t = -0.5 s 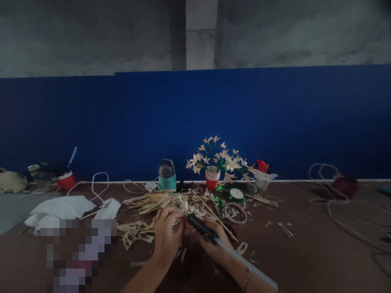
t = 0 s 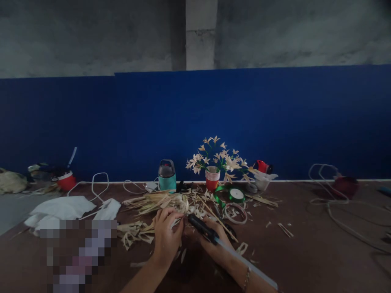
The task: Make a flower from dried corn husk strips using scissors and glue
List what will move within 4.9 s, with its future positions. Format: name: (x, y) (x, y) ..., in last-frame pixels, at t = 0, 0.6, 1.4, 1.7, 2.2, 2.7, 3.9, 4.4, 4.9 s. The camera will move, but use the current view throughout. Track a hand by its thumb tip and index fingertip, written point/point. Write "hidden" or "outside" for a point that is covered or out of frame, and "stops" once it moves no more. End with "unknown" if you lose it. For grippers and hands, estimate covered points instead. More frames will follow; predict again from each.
black hot glue gun: (203, 228) (206, 235) (226, 215) stops
small corn husk flower: (181, 218) (180, 219) (208, 253) (185, 222) (175, 214) (183, 215) (186, 218) stops
corn husk petal: hidden hidden hidden hidden (184, 227) (188, 218) stops
left hand: (181, 217)/(184, 217) (183, 217)/(184, 220) (219, 259)/(213, 261) (188, 216)/(187, 220) (177, 208)/(175, 211) (182, 212)/(182, 213) (184, 220)/(186, 221) (185, 222)/(188, 223) (185, 226)/(190, 225)
right hand: (197, 235)/(196, 235) (211, 237)/(211, 238) (229, 216)/(223, 214) (201, 245)/(195, 249) (187, 232)/(186, 232) (190, 224)/(195, 217) (196, 218)/(195, 221) stops

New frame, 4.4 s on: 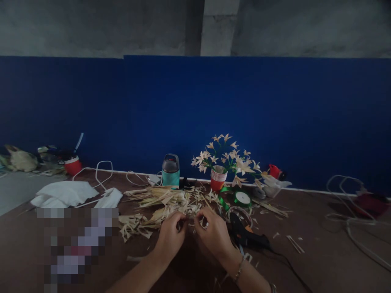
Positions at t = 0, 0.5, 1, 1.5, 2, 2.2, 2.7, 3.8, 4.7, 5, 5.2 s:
black hot glue gun: (241, 232) (241, 232) (241, 232) (241, 232) (241, 232) (241, 232) (241, 232) (241, 232) (238, 232) (224, 229) (209, 225)
left hand: (186, 222)/(189, 223) (186, 226)/(191, 226) (185, 228)/(191, 228) (189, 217)/(189, 219) (190, 220)/(190, 216) (190, 219)/(192, 220) (194, 224)/(193, 226) (193, 225)/(194, 227) (192, 219)/(191, 225) (191, 216)/(190, 222) (190, 215)/(191, 223)
right hand: (199, 219)/(197, 222) (200, 219)/(199, 223) (201, 219)/(200, 223) (202, 208)/(200, 209) (199, 212)/(198, 217) (198, 213)/(197, 217) (197, 214)/(196, 217) (197, 214)/(196, 217) (257, 240)/(242, 221) unknown

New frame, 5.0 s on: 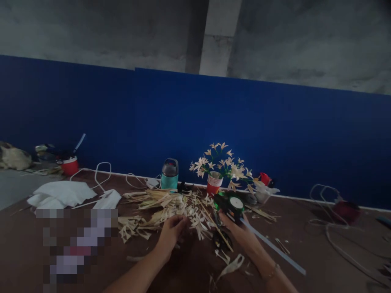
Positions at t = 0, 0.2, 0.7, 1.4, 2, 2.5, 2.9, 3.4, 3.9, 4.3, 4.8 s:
black hot glue gun: (220, 225) (210, 220) (207, 230) (207, 231) (207, 231) (207, 231) (209, 229) (213, 234) (222, 230) (231, 226) (231, 226)
left hand: (189, 217)/(189, 224) (189, 216)/(189, 224) (191, 218)/(189, 227) (192, 219)/(191, 227) (192, 220)/(191, 226) (192, 220)/(191, 227) (192, 221)/(192, 227) (190, 222)/(191, 230) (192, 220)/(192, 227) (195, 224)/(194, 231) (195, 222)/(194, 223)

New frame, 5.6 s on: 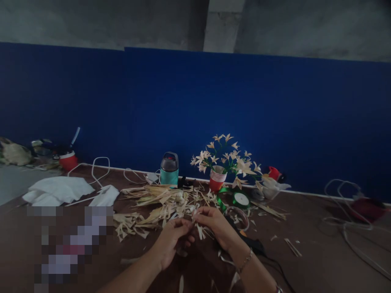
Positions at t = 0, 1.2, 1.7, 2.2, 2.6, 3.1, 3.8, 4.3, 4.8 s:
small corn husk flower: (193, 219) (192, 218) (192, 218) (191, 217) (191, 216) (183, 214) (182, 214) (184, 217) (185, 218)
corn husk petal: (181, 284) (181, 284) (181, 284) (181, 284) (181, 284) (181, 284) (179, 261) (188, 220) (188, 217)
left hand: (194, 224)/(191, 227) (194, 225)/(194, 230) (191, 228)/(198, 232) (189, 222)/(194, 226) (188, 222)/(193, 225) (181, 213)/(183, 218) (183, 215)/(184, 222) (184, 218)/(186, 224) (184, 222)/(188, 227)
right hand: (194, 217)/(194, 217) (195, 220)/(192, 216) (194, 220)/(193, 215) (193, 218)/(192, 214) (192, 217)/(193, 214) (190, 236)/(190, 243) (189, 256)/(180, 260) (192, 223)/(186, 219) (193, 216)/(190, 217)

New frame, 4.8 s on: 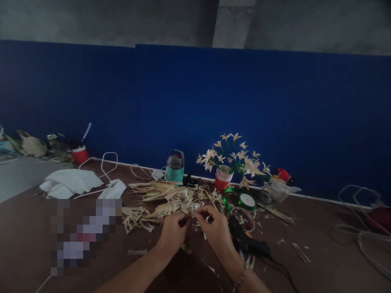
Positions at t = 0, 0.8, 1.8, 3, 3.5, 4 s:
right hand: (199, 214)/(195, 215) (199, 218)/(194, 218) (198, 218)/(193, 216) (194, 221)/(194, 227) (194, 226)/(196, 227) (200, 213)/(202, 219)

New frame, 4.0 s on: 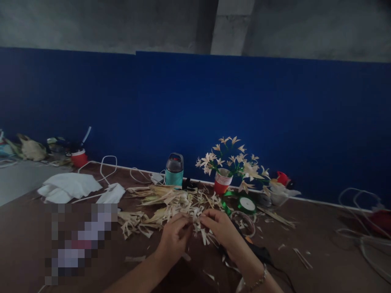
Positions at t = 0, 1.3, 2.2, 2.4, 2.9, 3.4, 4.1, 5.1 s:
small corn husk flower: (195, 219) (190, 222) (189, 223) (189, 223) (197, 220) (197, 223) (199, 224) (191, 220)
left hand: (191, 225)/(195, 228) (186, 219)/(188, 221) (184, 222)/(187, 225) (184, 222)/(186, 227) (197, 230)/(195, 225) (199, 228)/(195, 230) (197, 231)/(197, 228) (193, 218)/(192, 225)
right hand: (199, 218)/(201, 223) (196, 219)/(197, 230) (196, 220)/(197, 230) (195, 219)/(197, 230) (203, 218)/(203, 224) (200, 221)/(201, 228) (202, 224)/(201, 229) (259, 253)/(244, 231)

